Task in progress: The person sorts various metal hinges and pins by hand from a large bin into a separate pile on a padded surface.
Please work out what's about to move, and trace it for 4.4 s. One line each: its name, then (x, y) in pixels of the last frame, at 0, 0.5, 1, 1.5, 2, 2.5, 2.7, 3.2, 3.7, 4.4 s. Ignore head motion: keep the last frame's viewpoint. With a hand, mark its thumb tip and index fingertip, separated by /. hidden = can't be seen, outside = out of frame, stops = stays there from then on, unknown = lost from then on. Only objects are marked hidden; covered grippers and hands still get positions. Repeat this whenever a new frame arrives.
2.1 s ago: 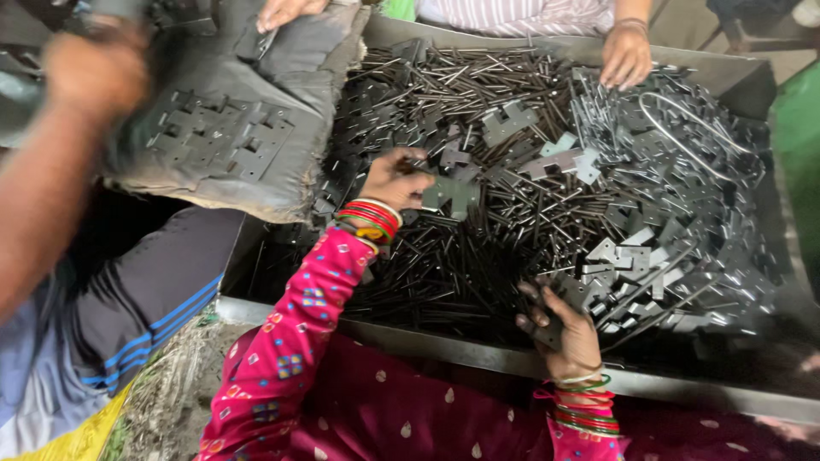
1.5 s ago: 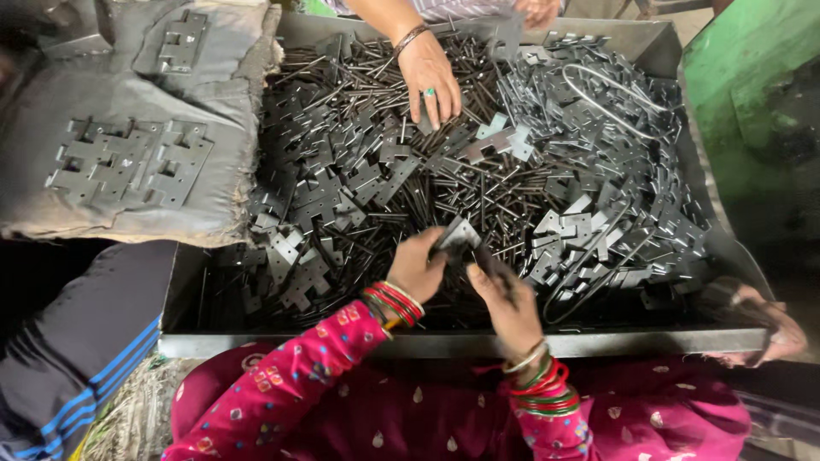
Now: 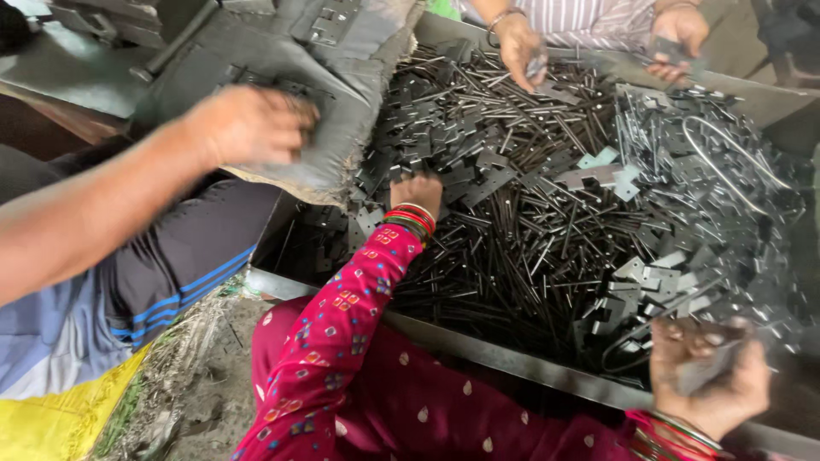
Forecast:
notched metal hinge leaf: (413, 166) (399, 160) (456, 181) (571, 285) (361, 94) (299, 109) (299, 109) (299, 109) (299, 109) hidden
notched metal hinge leaf: (709, 359) (506, 297) (627, 323) (575, 293) (366, 98) (314, 116) (314, 116) (314, 116) (314, 116) hidden
notched metal hinge leaf: hidden hidden hidden hidden hidden hidden (411, 162) (421, 165) (441, 204) (556, 278)
notched metal hinge leaf: hidden hidden hidden hidden (625, 305) (657, 316) (664, 301) (588, 302) (530, 305) (564, 290)
left hand: (428, 193)/(427, 190) (407, 195)/(412, 174) (444, 200)/(439, 190) (558, 314)/(561, 283) (346, 115)/(346, 111) (450, 173)/(437, 157) (423, 192)/(423, 193) (433, 191)/(436, 188) (431, 209)/(435, 195) (535, 297)/(534, 277)
right hand: (741, 340)/(728, 329) (503, 308)/(514, 297) (643, 300)/(623, 298) (594, 283)/(563, 287) (594, 297)/(632, 307) (628, 309)/(649, 299) (710, 333)/(711, 315) (562, 308)/(558, 285) (518, 320)/(526, 305) (576, 295)/(534, 288)

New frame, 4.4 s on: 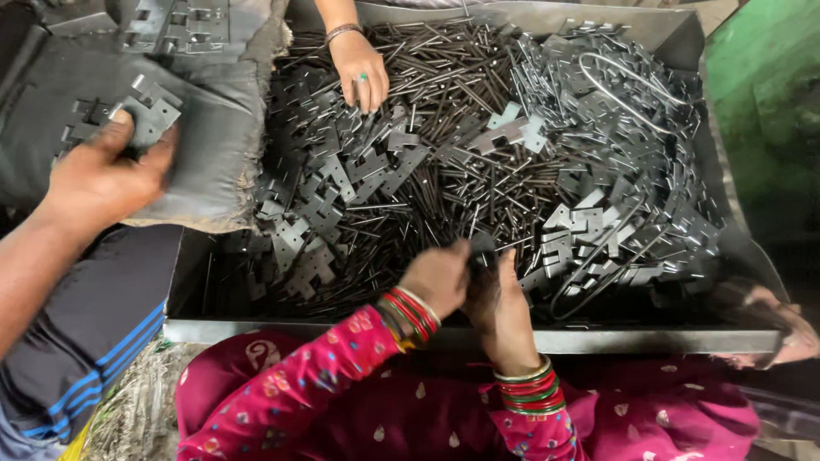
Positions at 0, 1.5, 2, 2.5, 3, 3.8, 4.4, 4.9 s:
notched metal hinge leaf: (479, 250) (156, 144) stops
notched metal hinge leaf: (486, 260) (173, 148) stops
notched metal hinge leaf: hidden (322, 160) (378, 161) (468, 229) (429, 197) (290, 107) (118, 133) (118, 133)
notched metal hinge leaf: hidden (580, 298) (440, 292) (516, 288) (434, 200) (295, 108) (135, 135) (135, 135)
notched metal hinge leaf: hidden hidden hidden hidden hidden (582, 257) (594, 293) (417, 269)
left hand: (468, 272)/(464, 252) (342, 185)/(331, 169) (363, 147)/(374, 152) (481, 235)/(476, 231) (415, 204)/(417, 180) (332, 123)/(316, 120) (349, 183)/(348, 165) (357, 170)/(343, 153)
right hand: (504, 260)/(465, 263) (634, 268)/(598, 249) (433, 304)/(440, 287) (527, 265)/(518, 268) (538, 247)/(575, 241) (567, 252)/(591, 254) (589, 292)/(579, 275) (417, 280)/(430, 280)

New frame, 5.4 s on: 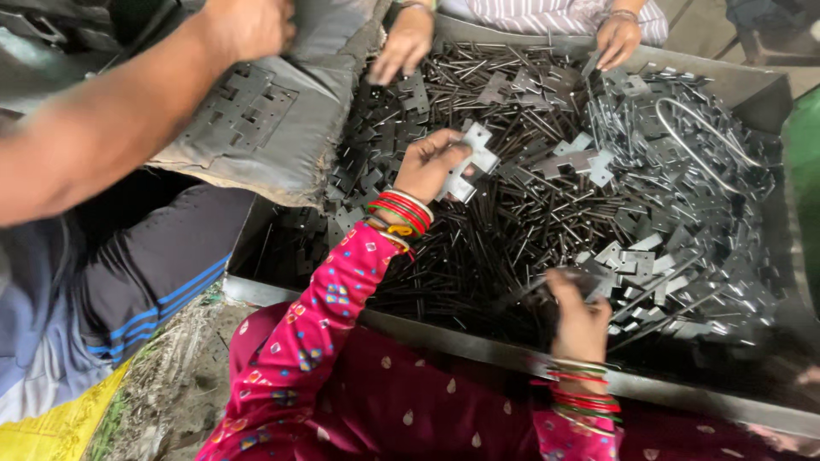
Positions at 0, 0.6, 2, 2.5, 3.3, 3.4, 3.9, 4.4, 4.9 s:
notched metal hinge leaf: (466, 161) (533, 260) (180, 80) hidden hidden hidden hidden hidden hidden
notched metal hinge leaf: (579, 284) (536, 273) (189, 83) hidden hidden hidden hidden hidden hidden
notched metal hinge leaf: hidden hidden hidden (406, 157) (456, 173) (462, 181) (454, 169) (529, 267) (253, 107)
notched metal hinge leaf: hidden hidden (655, 317) (705, 364) (461, 268) (459, 266) (559, 272) (534, 274) (262, 109)
left hand: (464, 150)/(472, 147) (516, 278)/(523, 247) (221, 74)/(177, 49) (424, 184)/(416, 175) (454, 160)/(450, 161) (463, 168)/(459, 169) (456, 148)/(461, 153) (520, 289)/(523, 256) (265, 108)/(256, 83)
right hand: (558, 277)/(557, 274) (552, 278)/(542, 272) (635, 274)/(644, 271) (703, 305)/(711, 295) (450, 274)/(473, 271) (450, 277)/(470, 277) (540, 265)/(539, 262) (554, 257)/(514, 250) (629, 277)/(661, 274)

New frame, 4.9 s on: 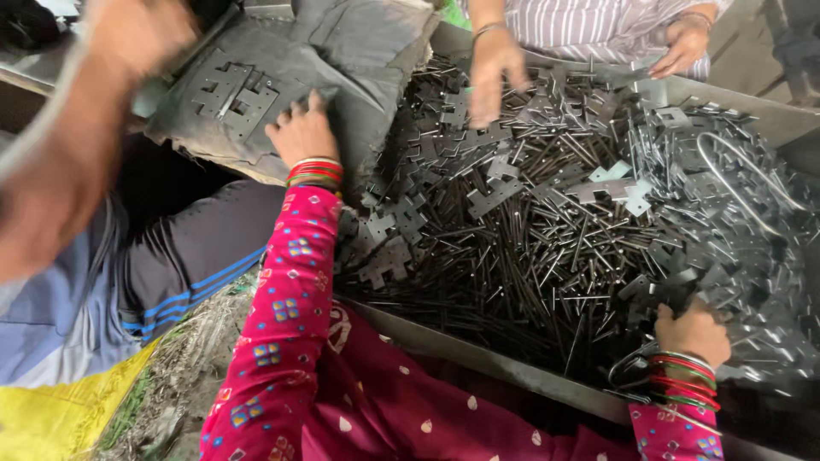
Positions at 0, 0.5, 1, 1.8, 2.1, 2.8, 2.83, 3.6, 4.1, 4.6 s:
notched metal hinge leaf: hidden hidden (483, 187) (528, 214) (521, 186) (552, 228) (548, 218) (299, 105) (298, 113) hidden
notched metal hinge leaf: (673, 295) (632, 300) (735, 358) (549, 299) (602, 333) (557, 234) (553, 224) (307, 106) (314, 119) hidden
notched metal hinge leaf: hidden hidden hidden hidden hidden hidden hidden (670, 287) (645, 290) (597, 295)
left hand: (315, 110)/(310, 85) (463, 206)/(459, 195) (480, 214)/(488, 188) (510, 162)/(531, 193) (518, 192)/(526, 178) (533, 241)/(541, 218) (527, 231)/(537, 208) (316, 116)/(293, 83) (435, 191)/(432, 190) (425, 198)/(423, 192)
right hand: (660, 308)/(694, 309) (631, 308)/(641, 296) (735, 338)/(739, 324) (540, 306)/(549, 297) (634, 309)/(604, 295) (637, 297)/(655, 287) (637, 297)/(655, 287) (633, 301)/(662, 294) (634, 299)/(650, 294) (598, 291)/(584, 287)

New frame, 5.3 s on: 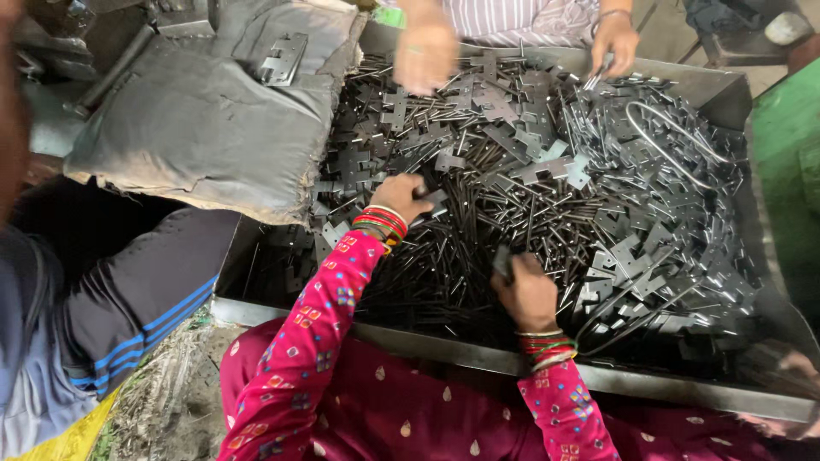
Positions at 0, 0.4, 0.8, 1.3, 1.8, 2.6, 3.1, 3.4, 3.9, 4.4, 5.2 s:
notched metal hinge leaf: (429, 199) (470, 190) (493, 211) (254, 113) (245, 130) stops
notched metal hinge leaf: (504, 262) (564, 287) (500, 216) (260, 115) (261, 135) stops
notched metal hinge leaf: hidden hidden hidden hidden hidden (465, 244) (472, 234) (483, 216) (533, 261) (429, 151) (200, 128)
notched metal hinge leaf: hidden hidden hidden hidden (631, 259) (635, 249) (634, 284) (562, 294) (554, 299) (435, 155) (216, 132)
left hand: (428, 204)/(421, 192) (471, 184)/(480, 181) (480, 229)/(480, 205) (288, 116)/(260, 85) (369, 212)/(359, 204) (449, 257)/(446, 239) (463, 241)/(457, 228) (473, 218)/(467, 216) (541, 281)/(525, 264) (418, 176)/(418, 149) (389, 167)/(379, 154)
right hand: (499, 271)/(515, 264) (583, 263)/(560, 252) (549, 260)/(538, 262) (612, 262)/(643, 250) (601, 266)/(629, 257) (614, 244)/(638, 258) (664, 250)/(631, 255) (545, 296)/(557, 294) (574, 277)/(546, 271) (593, 305)/(624, 311) (586, 276)/(622, 263)

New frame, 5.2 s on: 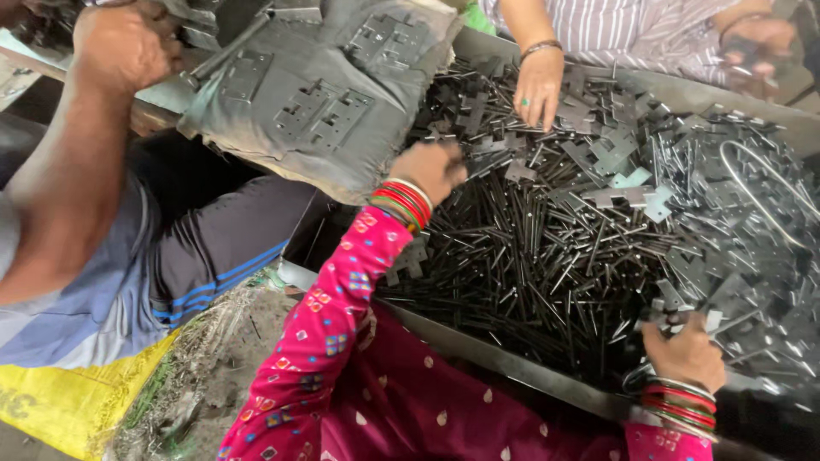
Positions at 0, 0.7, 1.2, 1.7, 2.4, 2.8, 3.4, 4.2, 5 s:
notched metal hinge leaf: hidden (446, 192) (500, 189) (556, 309) (527, 214) (469, 155) (296, 69) (304, 110) (304, 110)
notched metal hinge leaf: (673, 320) (619, 330) (589, 318) (562, 316) (533, 216) (476, 157) (303, 73) (317, 116) (317, 116)
notched metal hinge leaf: hidden hidden hidden hidden hidden hidden hidden (425, 216) (481, 250)
notched metal hinge leaf: hidden hidden hidden hidden hidden (660, 330) (685, 354) (764, 416) (527, 322)
left hand: (464, 174)/(456, 161) (444, 231)/(441, 219) (461, 193)/(479, 175) (558, 332)/(561, 293) (504, 237)/(518, 207) (447, 176)/(463, 146) (292, 75)/(293, 66) (435, 247)/(433, 242) (485, 213)/(481, 210)
right hand: (648, 324)/(693, 319) (602, 323)/(589, 313) (571, 314)/(574, 306) (565, 314)/(560, 298) (642, 328)/(689, 329) (653, 330)/(675, 333) (736, 374)/(720, 354) outside/(767, 375) (514, 332)/(528, 314)

